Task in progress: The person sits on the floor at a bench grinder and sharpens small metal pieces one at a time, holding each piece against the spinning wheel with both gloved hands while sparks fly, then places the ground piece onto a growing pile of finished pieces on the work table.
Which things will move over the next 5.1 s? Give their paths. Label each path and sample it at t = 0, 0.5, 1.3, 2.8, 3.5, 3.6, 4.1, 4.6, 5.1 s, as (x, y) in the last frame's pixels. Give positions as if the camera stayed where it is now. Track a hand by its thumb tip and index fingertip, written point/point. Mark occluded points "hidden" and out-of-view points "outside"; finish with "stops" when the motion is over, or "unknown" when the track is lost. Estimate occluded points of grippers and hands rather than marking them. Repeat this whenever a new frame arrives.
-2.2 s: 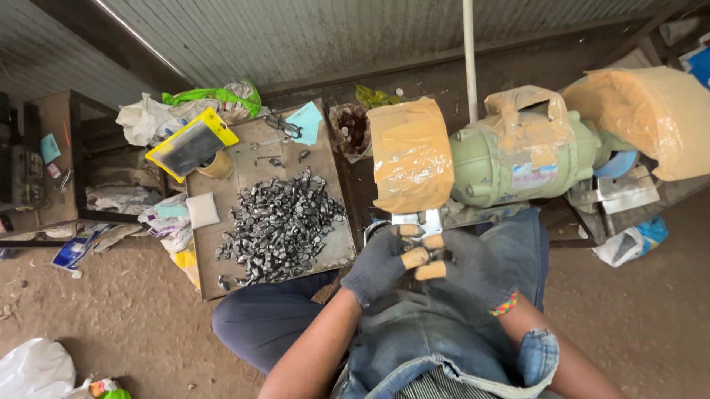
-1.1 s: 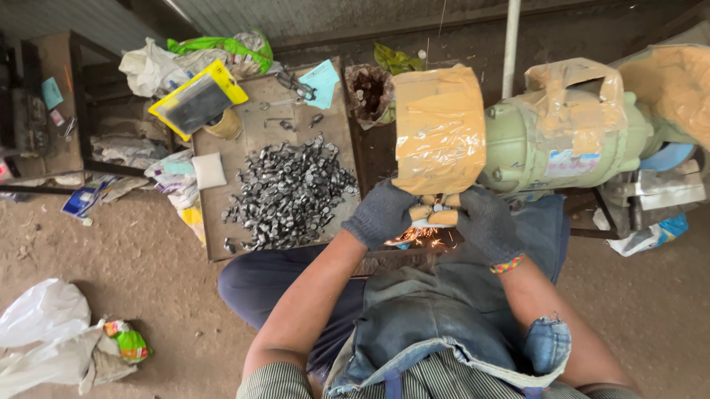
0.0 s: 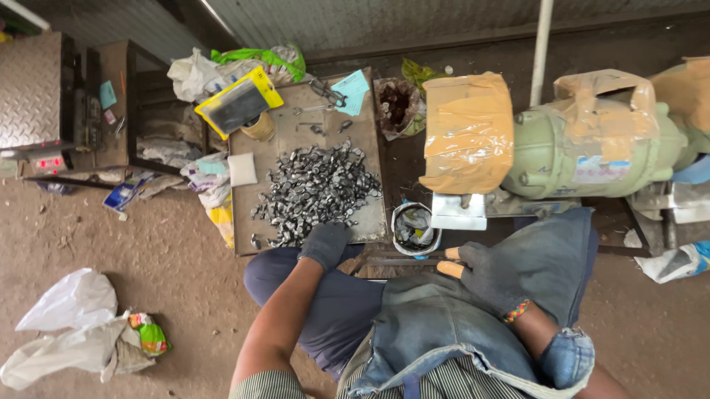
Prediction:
small metal piece: hidden hidden hidden hidden hidden hidden (444, 278) (501, 238) (499, 221)
left hand: (346, 242)/(349, 236) (458, 236)/(453, 218) (464, 234)/(464, 220) (479, 216)/(478, 203) (421, 267)/(425, 252) (366, 240)/(367, 224) (439, 293)/(442, 254) (493, 248)/(491, 220) (484, 227)/(484, 213)
right hand: (443, 268)/(451, 255) (469, 252)/(472, 230) (478, 239)/(486, 222) (488, 226)/(497, 207) (471, 284)/(479, 270) (463, 286)/(472, 271) (463, 321)/(460, 275) (504, 262)/(511, 236) (508, 234)/(508, 216)

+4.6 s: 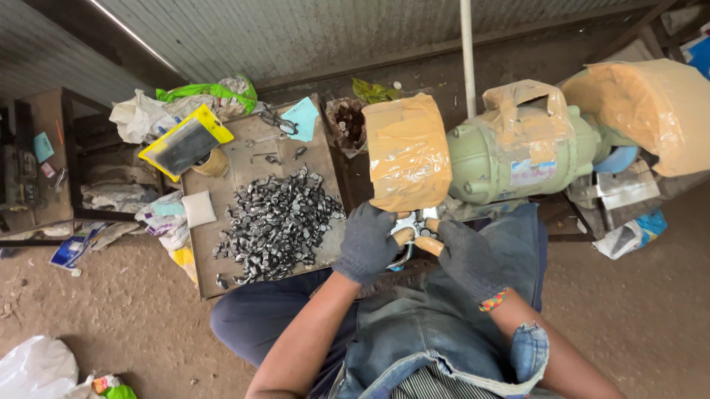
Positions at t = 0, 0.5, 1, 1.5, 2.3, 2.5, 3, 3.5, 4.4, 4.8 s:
left hand: (412, 234)/(407, 212) (408, 219)/(408, 208) (407, 230)/(406, 219) (346, 274)/(340, 258) (418, 247)/(410, 227) (422, 239)/(420, 224) (408, 270)/(408, 256) (331, 271)/(332, 262) (422, 241)/(421, 224) (415, 246)/(417, 234)
right hand: (426, 245)/(430, 224) (428, 223)/(427, 208) (421, 234)/(424, 217) (413, 290)/(419, 275) (427, 256)/(436, 238) (427, 249)/(435, 231) (430, 271)/(431, 257) (419, 297)/(424, 282) (430, 250)/(439, 234) (429, 249)/(430, 232)

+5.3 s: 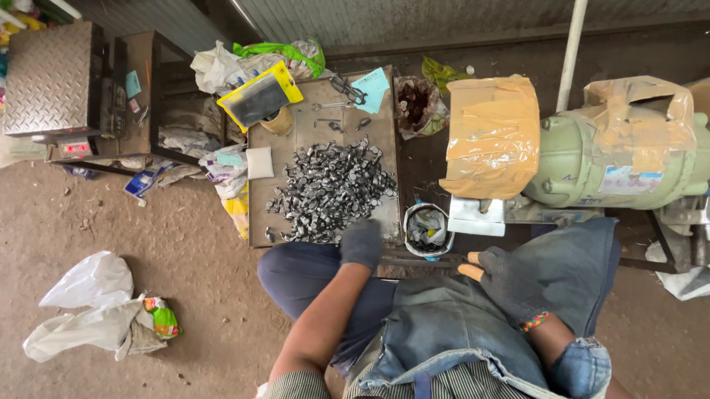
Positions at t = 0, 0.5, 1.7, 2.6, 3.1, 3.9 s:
small metal piece: hidden hidden hidden hidden (413, 243) (494, 222)
left hand: (376, 238)/(373, 229) (370, 250)/(368, 241) (483, 215)/(483, 201) (391, 240)/(391, 233) (416, 247)/(420, 232) (476, 226)/(479, 215)
right hand: (463, 272)/(472, 260) (460, 279)/(469, 269) (491, 227)/(504, 213) (464, 277)/(474, 263) (456, 286)/(475, 272) (493, 236)/(499, 217)

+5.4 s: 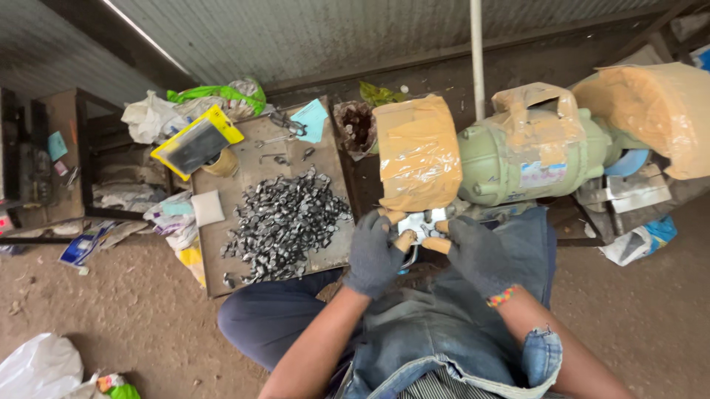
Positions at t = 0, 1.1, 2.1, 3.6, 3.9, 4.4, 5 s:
left hand: (412, 235)/(402, 216) (341, 251)/(335, 234) (429, 229)/(427, 217) (428, 243)/(418, 224) (438, 231)/(436, 218) (432, 259)/(433, 242) (343, 255)/(344, 243)
right hand: (430, 243)/(437, 229) (422, 282)/(430, 268) (438, 239)/(442, 222) (453, 249)/(455, 232) (449, 238)/(456, 224) (448, 261)/(452, 242) (445, 297)/(449, 281)

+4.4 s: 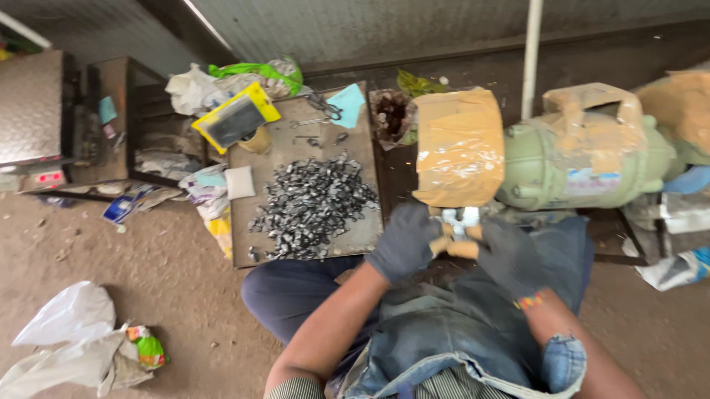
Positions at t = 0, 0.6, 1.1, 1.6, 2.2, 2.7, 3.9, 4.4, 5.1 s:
small metal piece: hidden hidden hidden hidden hidden (451, 281) (465, 273) hidden hidden
left hand: (441, 246)/(445, 230) (359, 236)/(361, 225) (451, 238)/(442, 220) (447, 224)/(456, 212) (388, 255)/(389, 243) (436, 293)/(437, 285) (441, 294)/(451, 270) (371, 233)/(374, 221) (470, 237)/(463, 216)
right hand: (457, 250)/(463, 232) (450, 283)/(456, 269) (467, 248)/(473, 230) (480, 227)/(478, 217) (458, 280)/(467, 267) (459, 298)/(454, 275) (464, 284)/(474, 265) (462, 293)/(469, 280) (479, 247)/(491, 232)

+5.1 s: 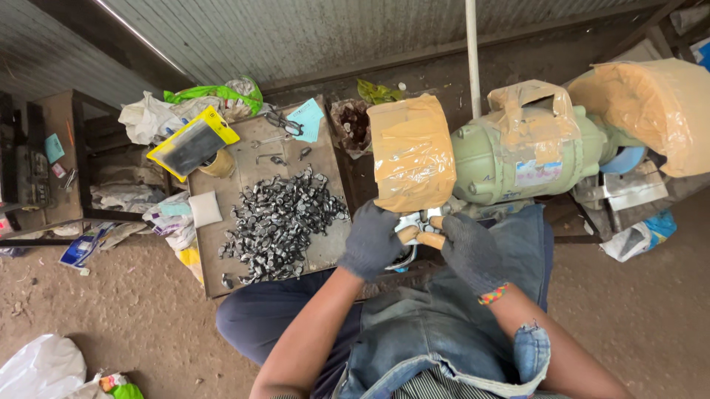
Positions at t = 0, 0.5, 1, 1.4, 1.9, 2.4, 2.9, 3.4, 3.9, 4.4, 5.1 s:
handful of small metal pieces: hidden hidden hidden hidden hidden hidden (291, 219) (335, 287) (355, 281) hidden hidden
small metal piece: hidden hidden hidden hidden hidden hidden hidden hidden (433, 257) (430, 228) (434, 215)
left hand: (413, 230)/(405, 212) (409, 225)/(410, 210) (341, 240)/(346, 215) (338, 235)/(342, 225) (313, 217)/(283, 199) (332, 252)/(334, 235) (307, 215)/(307, 212) (318, 274)/(338, 272) (335, 272)/(349, 269) (420, 238)/(415, 223) (420, 231)/(417, 219)
right hand: (423, 239)/(433, 224) (422, 228)/(425, 214) (415, 279)/(421, 264) (419, 287)/(426, 274) (418, 289)/(423, 277) (408, 290)/(415, 277) (405, 294)/(411, 281) (348, 290)/(338, 282) (433, 273)/(440, 252) (436, 242)/(446, 227) (443, 222)/(444, 210)

